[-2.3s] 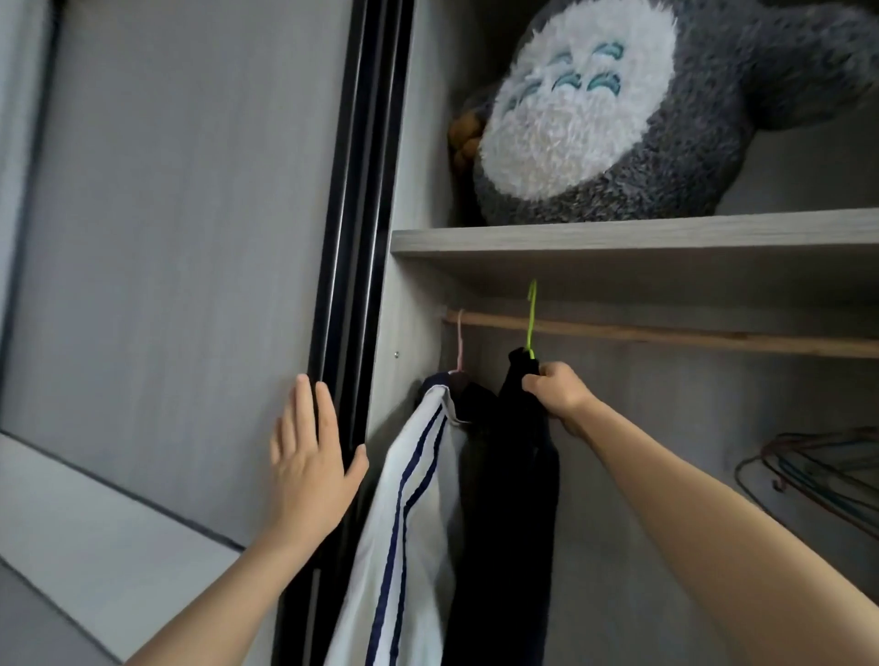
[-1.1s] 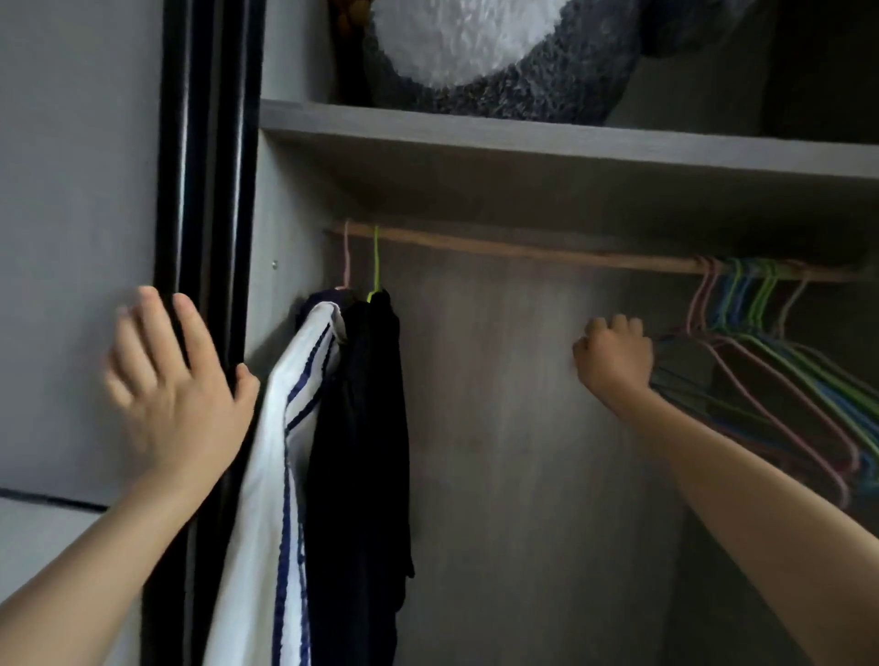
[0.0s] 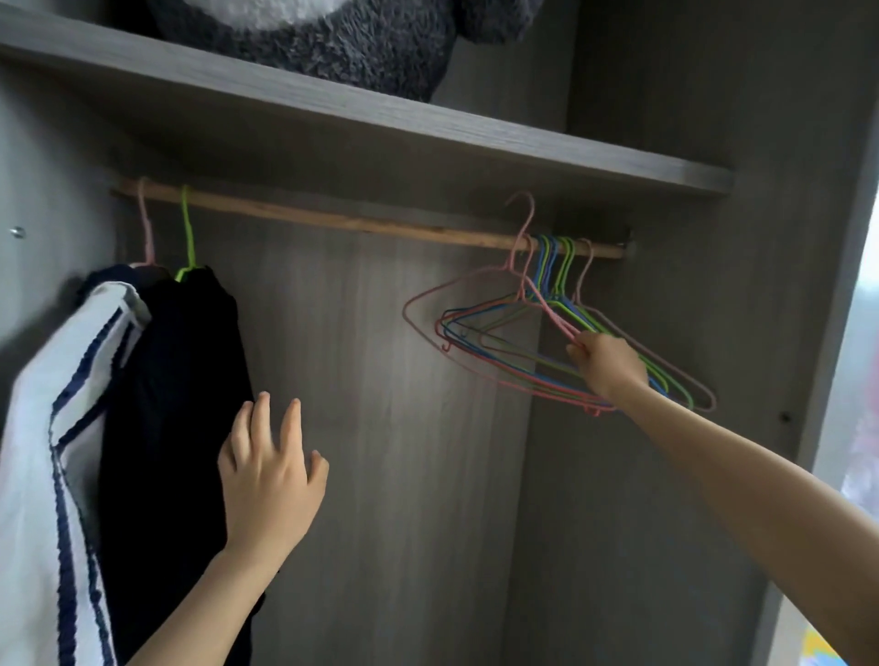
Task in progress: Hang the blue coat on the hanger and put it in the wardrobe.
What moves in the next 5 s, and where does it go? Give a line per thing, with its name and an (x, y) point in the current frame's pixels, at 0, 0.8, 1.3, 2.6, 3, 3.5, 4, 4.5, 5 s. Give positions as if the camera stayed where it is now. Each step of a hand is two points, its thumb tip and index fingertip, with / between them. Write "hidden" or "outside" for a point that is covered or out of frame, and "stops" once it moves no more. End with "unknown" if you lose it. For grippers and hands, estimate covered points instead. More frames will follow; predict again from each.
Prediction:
pink wire hanger: (519, 327) outside hidden outside stops
left hand: (310, 455)/(291, 420) outside outside outside outside outside outside outside outside
right hand: (572, 343)/(573, 351) outside unknown

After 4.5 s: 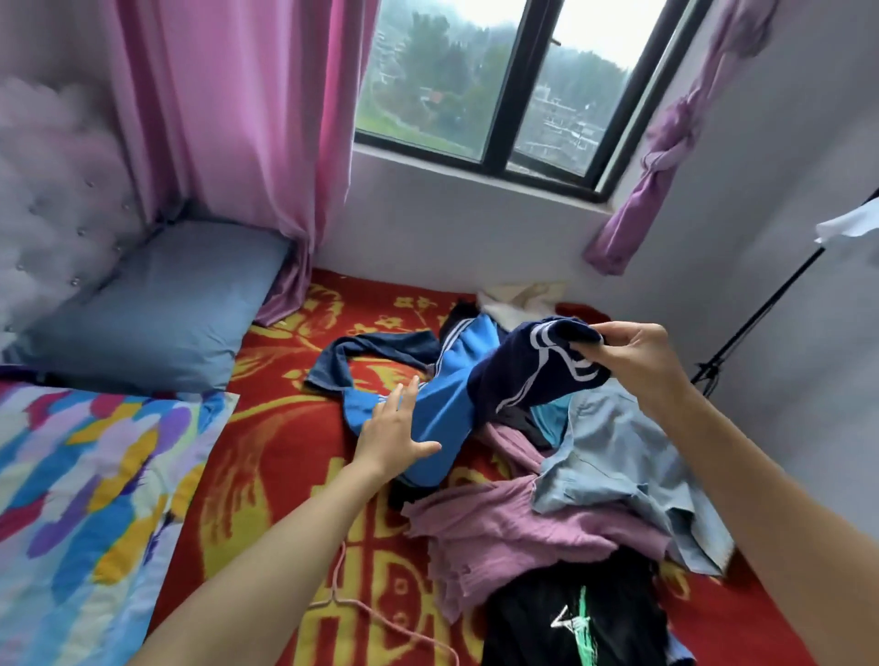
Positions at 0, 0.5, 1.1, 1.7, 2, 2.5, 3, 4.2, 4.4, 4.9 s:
blue coat with navy striped sleeves: (460, 391) (484, 427) (443, 391) (358, 476) (351, 482) (351, 482) (351, 482) (250, 535) (202, 535) (284, 504)
left hand: (440, 439)/(412, 370) (534, 352)/(519, 268) (189, 416)/(183, 418) outside (169, 592)/(118, 583) (362, 580)/(337, 545) (354, 563)/(351, 535) (133, 372)/(191, 369) (98, 347)/(156, 334) (116, 364)/(115, 375)
right hand: (567, 345)/(564, 334) (554, 309)/(547, 283) (399, 463)/(396, 380) (254, 514)/(256, 471) (368, 528)/(373, 498) (410, 540)/(407, 515) (398, 562)/(393, 533) (329, 492)/(321, 471) (267, 530)/(246, 487) (377, 383)/(383, 388)

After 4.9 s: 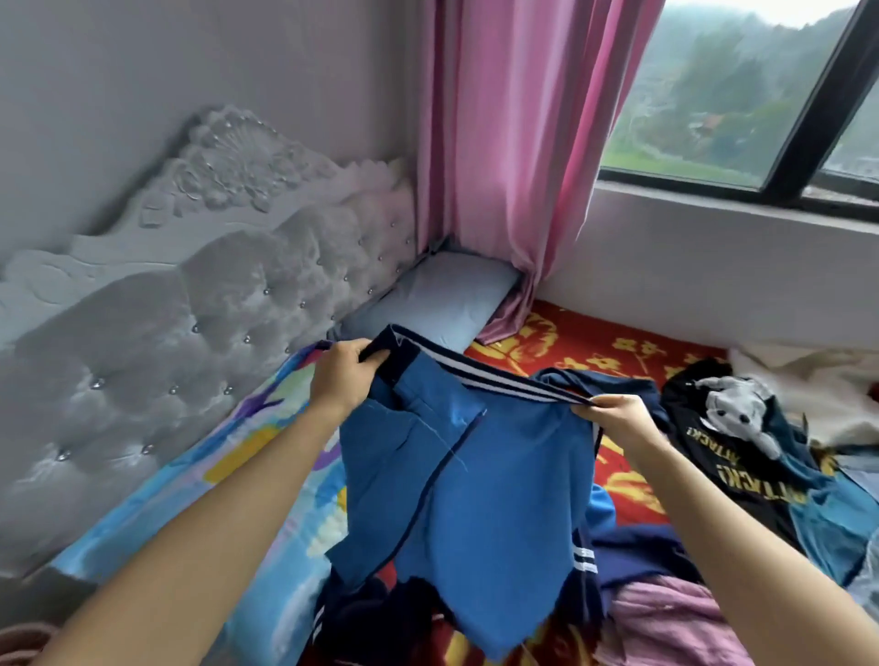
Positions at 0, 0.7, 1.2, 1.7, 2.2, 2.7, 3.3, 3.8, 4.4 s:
blue coat with navy striped sleeves: (467, 501) (498, 535) (493, 538) (474, 502) (411, 542) (429, 553) (445, 534) (453, 454) (453, 454)
left hand: (383, 350)/(381, 358) outside/(460, 632) (441, 638)/(457, 608) (358, 452)/(361, 433) (337, 500)/(330, 480) (438, 656)/(442, 601) (461, 533)/(463, 542) (466, 455)/(451, 426) (402, 566)/(410, 517)
right hand: (571, 418)/(576, 424) (536, 645)/(556, 638) (537, 612)/(543, 631) (520, 410)/(529, 427) (458, 519)/(464, 533) (539, 625)/(548, 586) (556, 537)/(555, 540) (562, 455)/(573, 439) (508, 509)/(501, 501)

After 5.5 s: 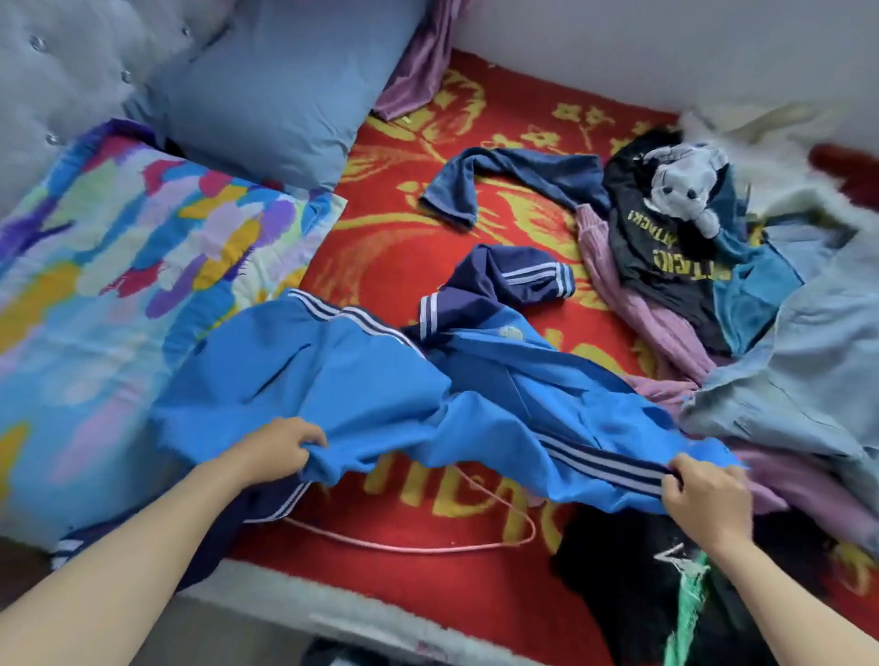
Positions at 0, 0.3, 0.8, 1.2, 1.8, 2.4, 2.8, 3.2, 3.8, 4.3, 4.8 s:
blue coat with navy striped sleeves: (426, 405) (445, 451) (441, 447) (441, 446) (442, 470) (445, 446) (526, 291) outside (458, 331) (434, 367) (444, 352)
left hand: (294, 455)/(324, 445) (349, 544)/(346, 534) (425, 459)/(438, 405) (392, 467)/(398, 447) (412, 521)/(399, 508) (387, 413)/(383, 405) (383, 94)/(376, 99) unknown
right hand: (675, 479)/(678, 498) (635, 530)/(642, 549) (492, 463)/(497, 429) (500, 513)/(483, 485) (496, 440)/(490, 404) (527, 376)/(508, 359) (742, 80)/(714, 47) unknown

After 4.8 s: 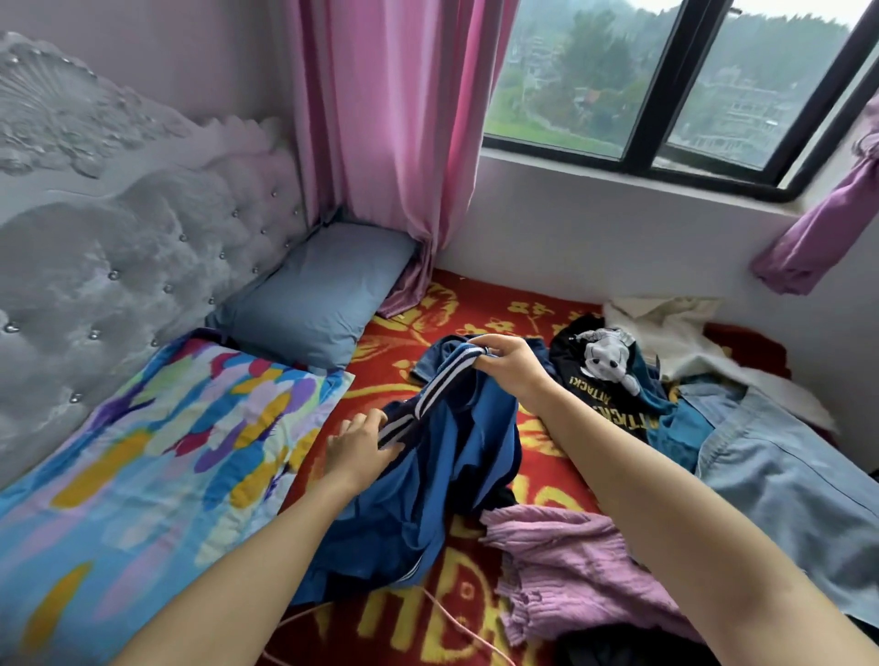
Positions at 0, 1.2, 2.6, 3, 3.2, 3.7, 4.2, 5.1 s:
pink wire hanger: (391, 621) (391, 621) (466, 605) (488, 468) (469, 412) (422, 410) (568, 392) (457, 303)
blue coat with navy striped sleeves: (419, 474) (384, 441) (383, 470) (354, 484) (333, 489) (337, 469) (395, 400) (315, 459)
left hand: (402, 440)/(382, 419) (315, 431)/(309, 432) (284, 523)/(292, 513) (263, 400)/(287, 388) (258, 345)/(286, 337) (383, 269)/(421, 245) (322, 247)/(306, 162) (307, 205)/(329, 202)
right hand: (470, 358)/(461, 348) (445, 399)/(449, 394) (462, 560)/(462, 574) (480, 429)/(484, 434) (459, 366)/(468, 378) (407, 359)/(405, 376) (587, 278)/(605, 317) (544, 451)/(536, 457)

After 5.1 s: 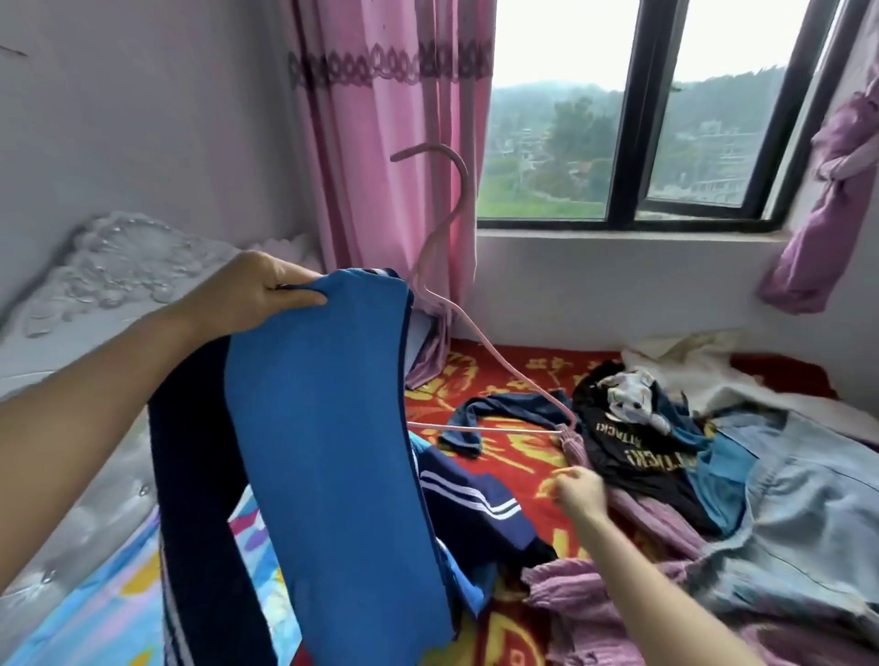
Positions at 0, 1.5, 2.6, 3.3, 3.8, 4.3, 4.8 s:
pink wire hanger: (433, 350) (436, 298) (420, 238) (432, 266) (290, 366) hidden hidden
blue coat with navy striped sleeves: (336, 474) (437, 418) (415, 390) (430, 407) (348, 549) hidden hidden
left hand: (323, 297)/(333, 293) (327, 262)/(330, 258) (281, 294)/(285, 283) (319, 269)/(302, 245) (89, 450)/(67, 416) unknown
right hand: (553, 485)/(544, 491) (569, 200)/(578, 212) (524, 217)/(532, 237) (536, 271)/(555, 292) (411, 342)/(430, 356) outside unknown

